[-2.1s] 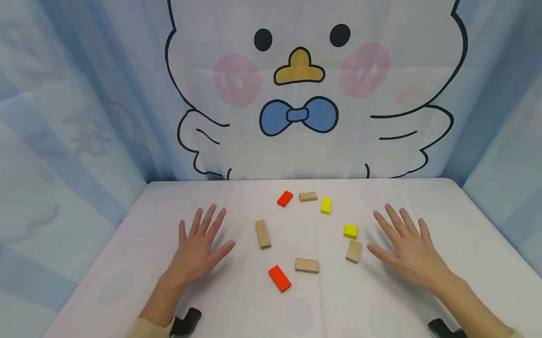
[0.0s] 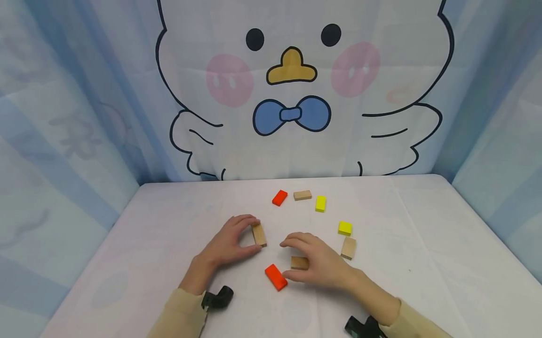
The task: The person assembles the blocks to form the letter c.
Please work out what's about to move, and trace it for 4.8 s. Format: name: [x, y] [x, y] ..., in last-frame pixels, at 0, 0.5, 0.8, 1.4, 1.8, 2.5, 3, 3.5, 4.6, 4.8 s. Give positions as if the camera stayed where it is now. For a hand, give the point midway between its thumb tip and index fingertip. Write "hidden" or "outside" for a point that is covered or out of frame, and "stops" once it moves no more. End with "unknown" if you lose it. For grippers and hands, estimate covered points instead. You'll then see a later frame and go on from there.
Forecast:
red block: [276, 277] [276, 277] [276, 277] [276, 277] [276, 277] [276, 277] [275, 274] [278, 267] [281, 251] [281, 249]
right hand: [284, 259] [275, 275] [275, 277] [286, 271] [298, 265] [284, 269] [271, 275] [273, 266] [282, 252] [282, 250]

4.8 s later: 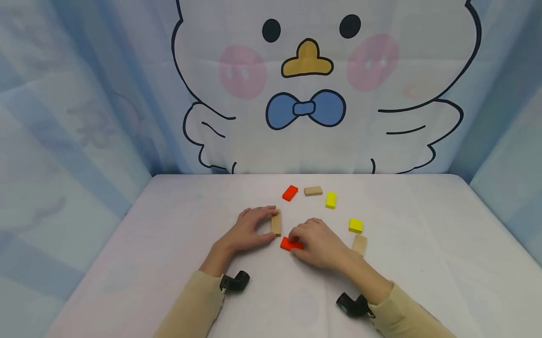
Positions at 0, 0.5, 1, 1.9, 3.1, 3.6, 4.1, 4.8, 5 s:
right hand: [293, 246] [293, 246] [291, 245] [287, 247] [284, 243] [291, 239] [311, 241] [323, 254] [323, 254]

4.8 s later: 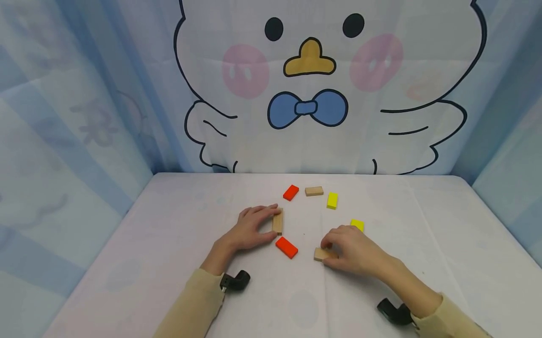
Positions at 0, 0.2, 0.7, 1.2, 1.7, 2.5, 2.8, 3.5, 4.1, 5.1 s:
wide wooden block: [324, 254] [324, 254] [315, 255] stops
short wooden block: [361, 245] [361, 245] [361, 245] [361, 245] [361, 245] hidden hidden [360, 247] [359, 247] [340, 249]
right hand: [324, 255] [323, 255] [314, 255] [312, 255] [312, 257] [329, 241] [340, 239] [357, 247] [357, 249] [339, 251]

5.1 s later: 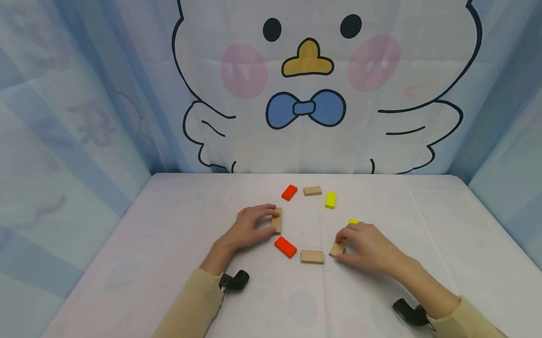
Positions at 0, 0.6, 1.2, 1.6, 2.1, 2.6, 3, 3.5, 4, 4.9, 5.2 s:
square yellow block: [354, 223] [354, 223] [354, 223] [354, 223] [354, 223] [354, 223] [354, 223] [355, 226] [354, 225] [341, 232] [340, 232]
right hand: [338, 250] [333, 251] [333, 253] [334, 251] [347, 232] [345, 237] [347, 231] [353, 228] [356, 227] [343, 233] [343, 235]

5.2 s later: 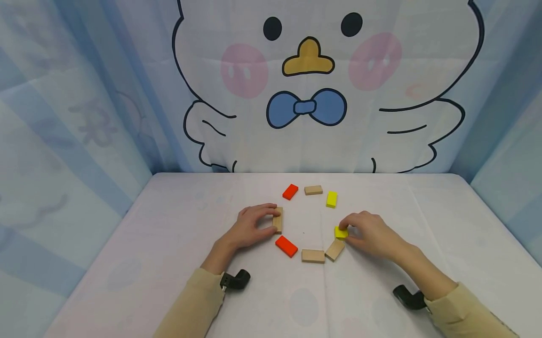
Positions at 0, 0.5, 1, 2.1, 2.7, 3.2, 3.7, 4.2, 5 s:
right hand: [344, 234] [345, 236] [345, 236] [348, 226] [333, 204] [315, 189] [299, 184] [292, 185] [292, 191]

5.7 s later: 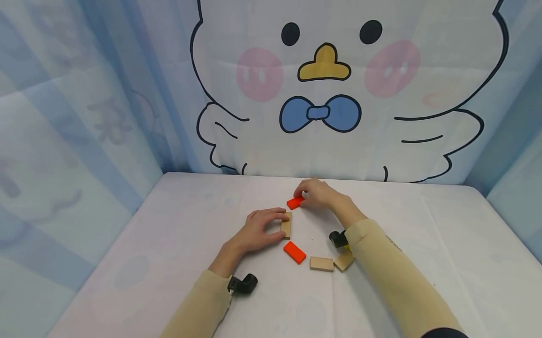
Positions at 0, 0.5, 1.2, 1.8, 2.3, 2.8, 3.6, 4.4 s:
right hand: [299, 201] [298, 201] [298, 199] [311, 193] [318, 192] [323, 196] [317, 197] [319, 194]

